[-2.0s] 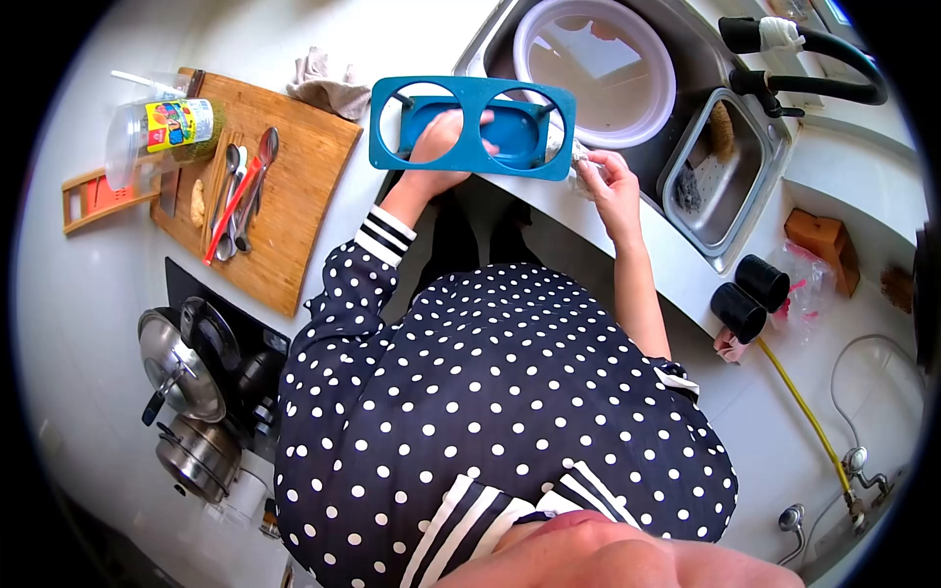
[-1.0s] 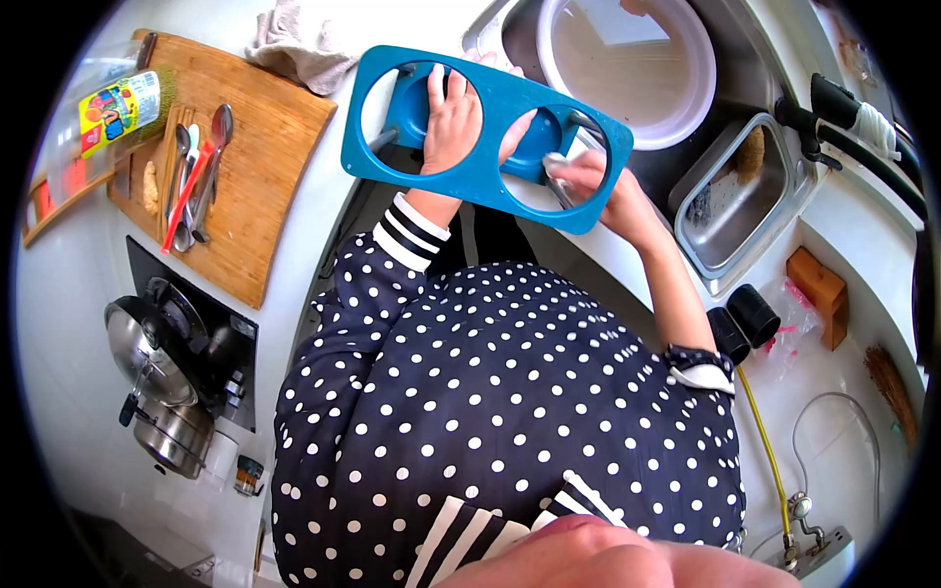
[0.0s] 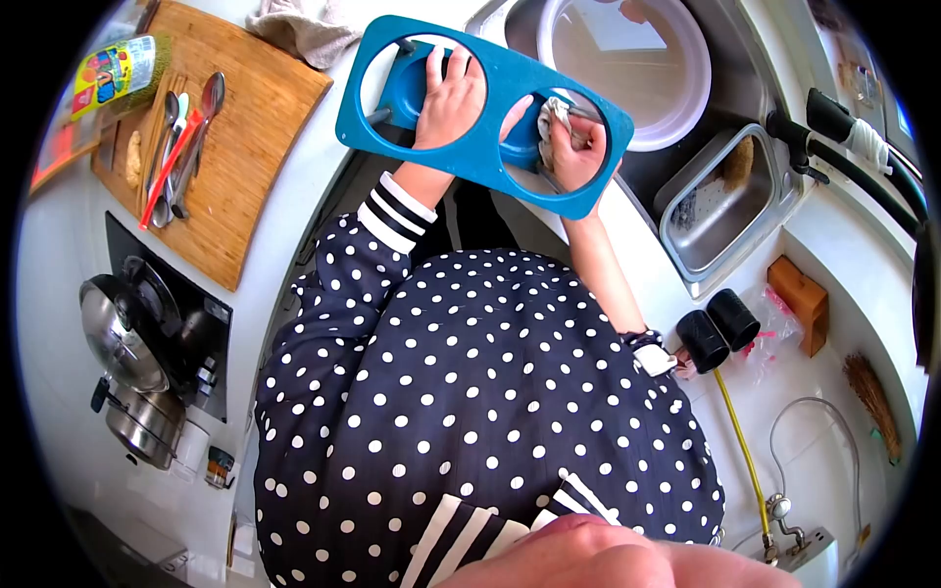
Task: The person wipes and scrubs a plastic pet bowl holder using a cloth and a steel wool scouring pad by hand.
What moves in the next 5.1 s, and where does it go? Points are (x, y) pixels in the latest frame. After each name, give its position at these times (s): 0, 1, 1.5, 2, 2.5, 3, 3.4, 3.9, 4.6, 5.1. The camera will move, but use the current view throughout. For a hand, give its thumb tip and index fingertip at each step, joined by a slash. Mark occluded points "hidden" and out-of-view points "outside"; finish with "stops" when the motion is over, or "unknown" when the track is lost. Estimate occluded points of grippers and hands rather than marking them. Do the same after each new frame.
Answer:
blue plastic pet bowl holder: (493, 118) (497, 119) (454, 106) (443, 97) (461, 101) (504, 110) (508, 109) (507, 109) (510, 108) (519, 107)
small crumpled white cloth: (551, 125) (563, 113) (650, 276) stops
steel wool scouring pad: (685, 213) (685, 213) (685, 213) (686, 206) (722, 188) (589, 103) (604, 100) (568, 118) (603, 118) (593, 117)
left hand: (529, 101)/(513, 76) (528, 110)/(511, 75) (531, 110)/(522, 78) (534, 107)/(527, 71) (527, 105)/(521, 78) (532, 105)/(512, 72) (536, 109)/(508, 77) (534, 106)/(504, 74) (535, 110)/(510, 75) (540, 112)/(502, 57)
right hand: (556, 124)/(569, 114) (561, 108)/(566, 108) (658, 280)/(667, 273) (685, 210)/(702, 204) (735, 192)/(714, 179) (593, 107)/(584, 93) (610, 109)/(599, 88) (584, 119)/(567, 100) (612, 124)/(603, 104) (592, 125)/(591, 107)

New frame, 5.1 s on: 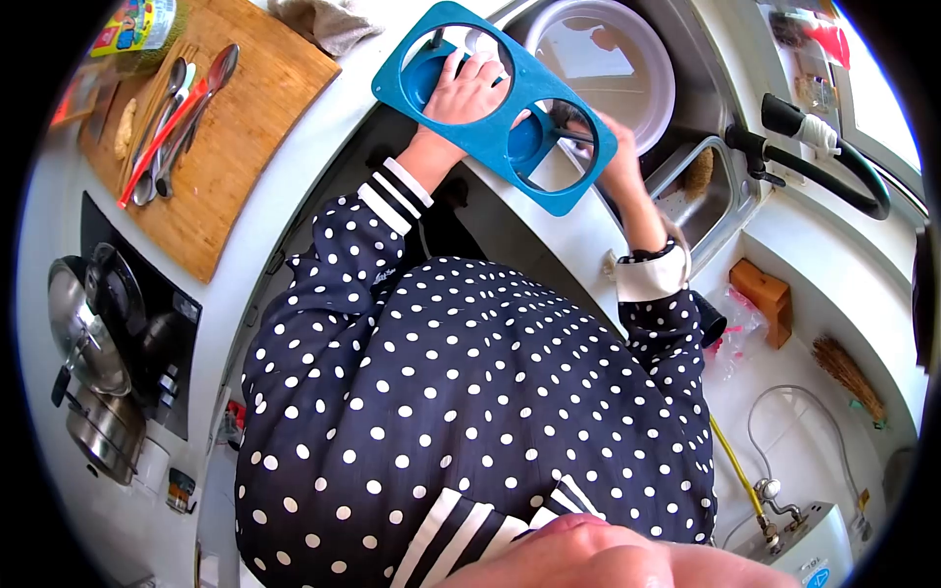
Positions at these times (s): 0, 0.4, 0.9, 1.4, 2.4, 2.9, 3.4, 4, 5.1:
steel wool scouring pad: (573, 123) (545, 157) (536, 149) (538, 154) (542, 156) (566, 172) (582, 137) (567, 138) (530, 162)
left hand: (529, 116)/(498, 65) (526, 114)/(499, 64) (526, 109)/(500, 75) (525, 114)/(506, 83) (523, 120)/(512, 81) (528, 127)/(501, 79) (531, 128)/(504, 83) (527, 134)/(498, 72) (532, 127)/(515, 88)
right hand: (572, 131)/(571, 116) (554, 176)/(550, 150) (545, 176)/(549, 137) (544, 184)/(549, 144) (544, 176)/(549, 146) (566, 194)/(568, 168) (577, 149)/(579, 140) (571, 142)/(565, 127) (548, 182)/(541, 159)

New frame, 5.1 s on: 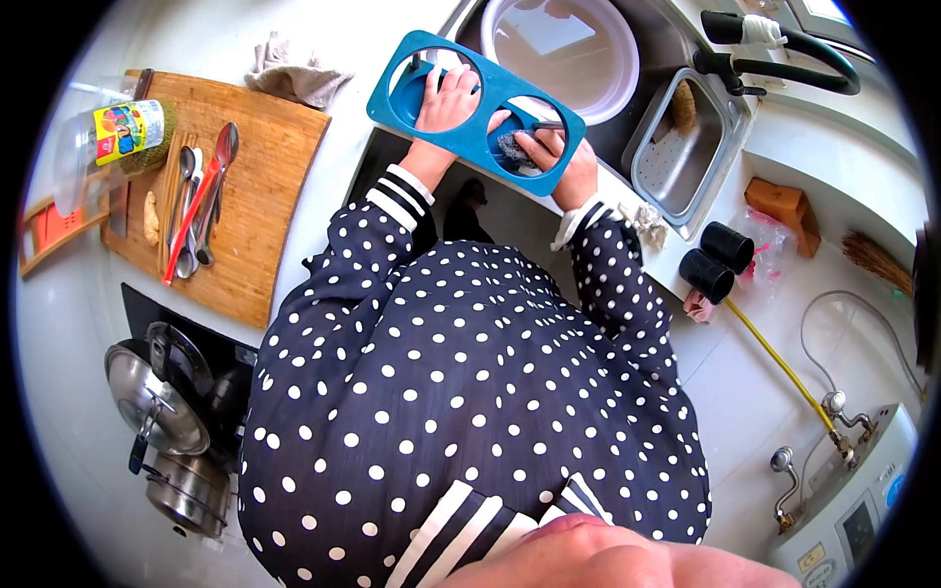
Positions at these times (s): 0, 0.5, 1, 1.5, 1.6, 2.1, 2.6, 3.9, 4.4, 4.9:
blue plastic pet bowl holder: (484, 113) (484, 110) (494, 101) (497, 96) (498, 95) (497, 98) (501, 98) (523, 114) (518, 115) (509, 113)
steel wool scouring pad: (513, 146) (525, 148) (536, 150) hidden hidden hidden (566, 205) (509, 178) (521, 173) (524, 169)
right hand: (536, 157)/(523, 139) (582, 149)/(572, 132) (545, 164)/(536, 149) (530, 161)/(520, 152) (541, 163)/(532, 154) (530, 158)/(519, 152) (565, 220)/(564, 199) (500, 198)/(520, 168) (527, 174)/(532, 167) (528, 183)/(535, 163)

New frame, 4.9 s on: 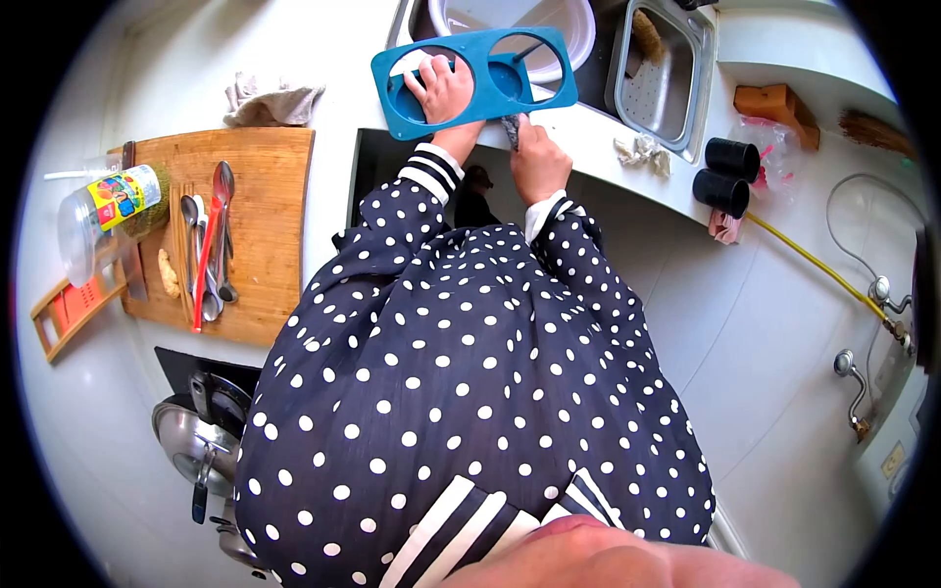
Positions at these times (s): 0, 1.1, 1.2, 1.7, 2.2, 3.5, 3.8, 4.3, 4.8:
blue plastic pet bowl holder: (481, 81) (463, 80) (461, 79) (458, 78) (459, 78) (458, 77) (460, 79) (466, 79) (464, 87)
steel wool scouring pad: (512, 128) (516, 108) (513, 96) (511, 93) (514, 94) (548, 120) (516, 73) (539, 73) (550, 95)
left hand: (488, 70)/(448, 59) (485, 68)/(445, 58) (482, 72)/(439, 59) (484, 69)/(435, 55) (484, 70)/(437, 54) (476, 68)/(455, 53) (477, 69)/(456, 53) (479, 68)/(456, 57) (487, 96)/(479, 63)
right hand: (519, 140)/(520, 119) (524, 127)/(522, 111) (516, 128)/(521, 93) (516, 122)/(519, 93) (518, 116)/(522, 110) (564, 126)/(551, 110) (531, 77)/(511, 63) (559, 72)/(549, 60) (561, 83)/(535, 85)

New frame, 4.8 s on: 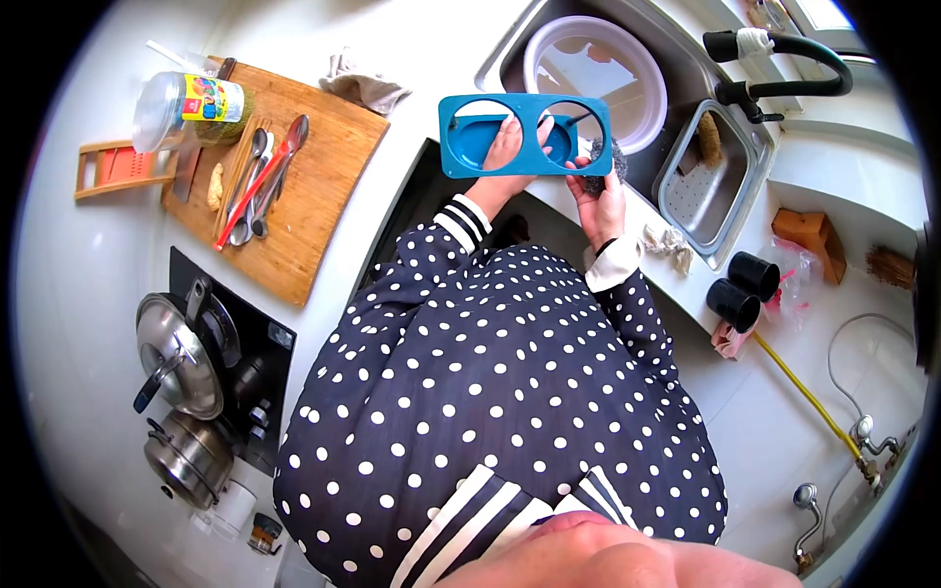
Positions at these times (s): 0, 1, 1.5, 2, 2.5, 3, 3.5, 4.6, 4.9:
blue plastic pet bowl holder: (529, 135) (489, 71) (481, 95) (467, 98) (466, 96) (468, 97) (476, 102) (498, 105) (497, 106)
steel wool scouring pad: (600, 166) (545, 154) (534, 132) (532, 141) (535, 145) (591, 166) (527, 148) (536, 137) (535, 138)
left hand: (547, 150)/(549, 118) (494, 167)/(461, 129) (519, 113)/(532, 95) (524, 107)/(533, 94) (522, 106)/(529, 95) (520, 98)/(514, 85) (521, 98)/(511, 91) stops
right hand: (613, 158)/(590, 153) (533, 150)/(537, 143) (529, 137)/(530, 132) (537, 152)/(534, 140) (543, 154)/(536, 145) (586, 174)/(594, 164) (537, 169)/(536, 149) (538, 155)/(544, 132) (540, 153)/(543, 131)

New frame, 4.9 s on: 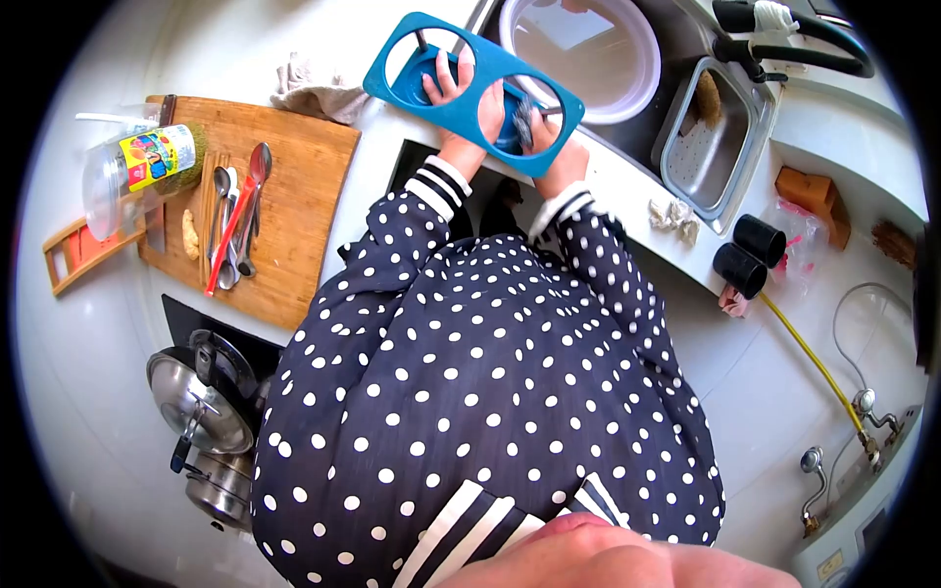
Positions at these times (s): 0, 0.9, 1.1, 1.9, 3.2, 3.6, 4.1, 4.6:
steel wool scouring pad: (525, 123) (574, 149) (524, 139) (541, 109) (557, 189) (519, 139) (515, 134) (517, 124)
right hand: (532, 140)/(533, 115) (577, 153)/(567, 131) (546, 155)/(526, 135) (548, 113)/(534, 105) (573, 189)/(547, 165) (535, 156)/(521, 129) (524, 151)/(524, 118) (522, 140)/(528, 116)

